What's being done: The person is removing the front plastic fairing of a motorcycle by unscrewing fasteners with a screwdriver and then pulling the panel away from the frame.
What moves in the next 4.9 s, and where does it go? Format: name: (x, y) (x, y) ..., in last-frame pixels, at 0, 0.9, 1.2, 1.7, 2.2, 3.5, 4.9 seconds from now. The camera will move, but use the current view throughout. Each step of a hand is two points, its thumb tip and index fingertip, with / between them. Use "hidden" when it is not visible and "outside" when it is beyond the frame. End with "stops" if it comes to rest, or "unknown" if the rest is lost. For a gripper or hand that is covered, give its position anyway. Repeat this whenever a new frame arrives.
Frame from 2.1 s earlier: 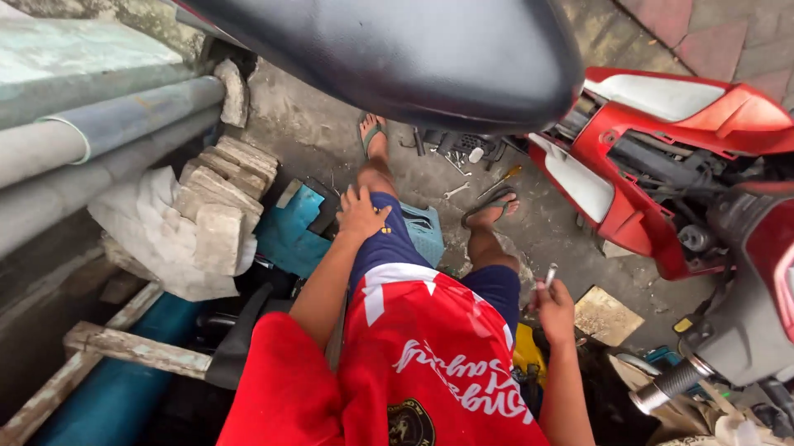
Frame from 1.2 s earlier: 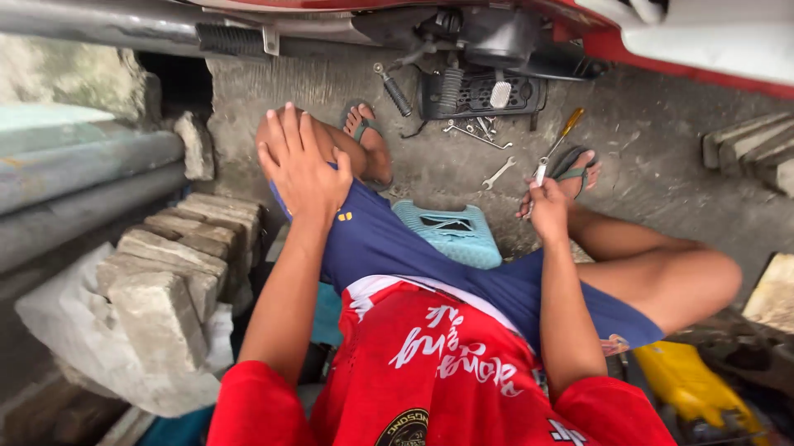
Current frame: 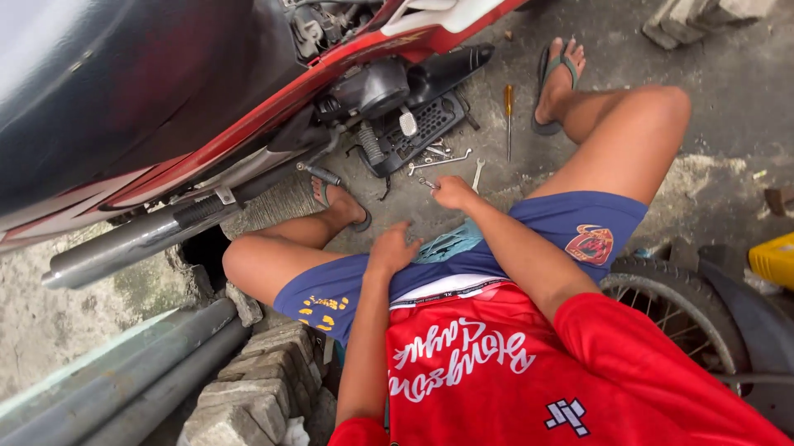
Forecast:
small silver wrench: (428, 185) (448, 192) (449, 194) (453, 187) stops
yellow-handled screwdriver: (509, 116) (509, 116) (509, 116) (509, 116) (514, 115) (448, 201) (434, 192)
left hand: (421, 240)/(409, 222) (411, 216)/(406, 213) (413, 217)/(407, 214) (418, 218)/(411, 217) (414, 198)/(406, 199) (433, 221)/(435, 222) (412, 191)/(402, 184)
right hand: (431, 190)/(437, 188) (453, 204)/(459, 201) (460, 195)/(469, 190) (487, 161)/(501, 150) (496, 149)/(512, 144) (451, 196)/(449, 194) (447, 205)/(454, 201)

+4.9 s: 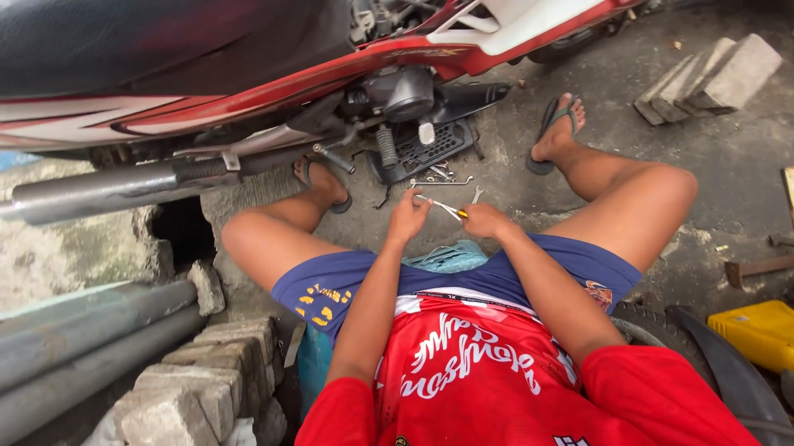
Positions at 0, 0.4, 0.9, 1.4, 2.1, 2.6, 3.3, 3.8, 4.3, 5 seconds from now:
yellow-handled screwdriver: (447, 208) (449, 218) (448, 213) (447, 214) (444, 210) (423, 224) (428, 204) (430, 205) (426, 216) (411, 205)
black plastic fairing cover: (468, 99) (468, 99) (468, 99) (468, 99) (468, 99) (468, 99) (482, 114) (495, 105) (531, 124) (483, 187)
left hand: (431, 200)/(420, 193) (435, 212)/(427, 207) (435, 216)/(426, 211) (434, 216)/(426, 211) (444, 209)/(423, 183) (434, 217)/(440, 206) (447, 193)/(446, 193) (448, 195)/(445, 195) (446, 207)/(442, 202) (426, 190)/(418, 185)
right hand: (460, 221)/(465, 219) (458, 229)/(466, 226) (456, 227)/(466, 224) (456, 227)/(467, 224) (448, 227)/(458, 225) (451, 192)/(451, 190) (507, 104)/(506, 113) (531, 96)/(537, 97) (594, 101)/(596, 103) (548, 221)/(564, 205)

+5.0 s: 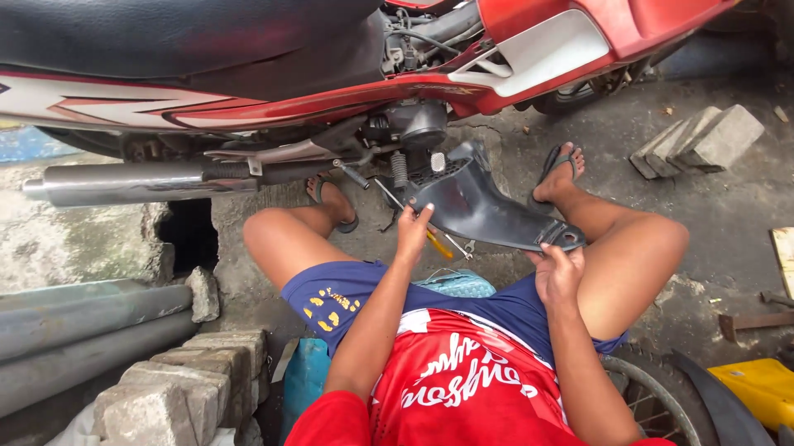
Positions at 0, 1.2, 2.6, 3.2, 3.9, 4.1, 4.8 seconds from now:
yellow-handled screwdriver: (414, 221) (415, 170) outside outside outside outside outside
black plastic fairing cover: (484, 208) (476, 215) (538, 12) outside outside outside outside
left hand: (430, 207)/(423, 203) (432, 163)/(441, 161) outside outside outside outside outside
right hand: (544, 245)/(560, 232) (511, 225)/(513, 204) (544, 58)/(563, 45) (549, 21)/(567, 9) outside outside outside

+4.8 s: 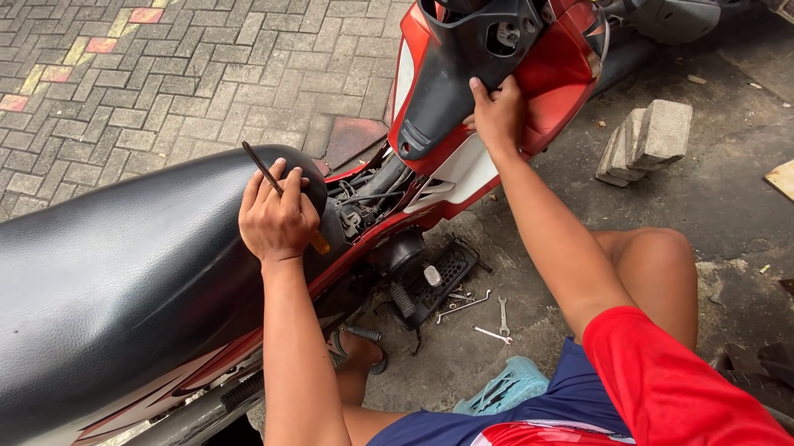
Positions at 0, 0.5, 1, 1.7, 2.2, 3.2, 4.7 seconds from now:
black plastic fairing cover: (459, 64) (460, 63) (471, 59) (468, 60) (478, 53) (484, 46) (482, 43)
right hand: (474, 80)/(485, 90) (470, 83)/(484, 95) (423, 166)/(407, 112) (434, 170)/(404, 120) (443, 165)/(400, 123) (443, 149)/(421, 102) (439, 144)/(408, 98)

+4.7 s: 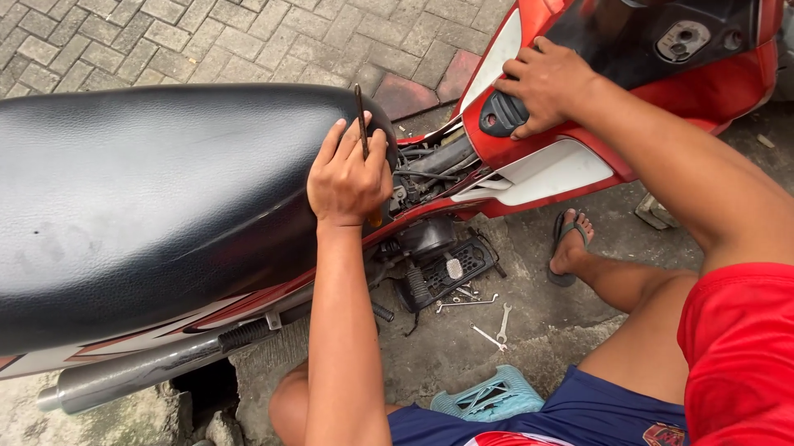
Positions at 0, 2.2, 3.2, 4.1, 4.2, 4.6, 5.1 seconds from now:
yellow-handled screwdriver: (367, 157) (471, 124) (525, 70) (526, 74) (525, 75) (524, 73) (478, 154)
black plastic fairing cover: (602, 43) (624, 61) (633, 63) (631, 64) (633, 63) (633, 63) (613, 65)
left hand: (378, 145)/(380, 132) (518, 141)/(489, 97) (608, 112)/(555, 20) (603, 105)/(557, 30) (604, 109)/(558, 31) (604, 97)/(565, 35) (524, 144)/(509, 112)
right hand: (512, 141)/(494, 81) (747, 65)/outside (726, 91)/outside (732, 86)/outside (732, 84)/outside (731, 81)/outside (731, 61)/outside

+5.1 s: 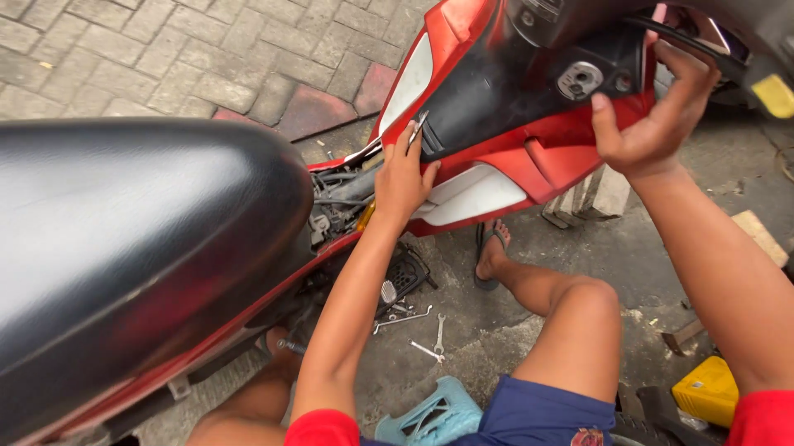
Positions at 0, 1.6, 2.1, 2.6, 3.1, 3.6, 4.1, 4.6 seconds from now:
yellow-handled screwdriver: (392, 173) outside (384, 435) (386, 431) (404, 420) (416, 399) (429, 364) (428, 385)
black plastic fairing cover: (509, 87) (476, 103) stops
left hand: (436, 163)/(419, 131) (368, 414)/(369, 402) (382, 400)/(384, 390) (386, 396)/(389, 386) (398, 384)/(399, 373) (412, 383)/(401, 353) (410, 386)/(410, 375) (412, 383)/(417, 376)

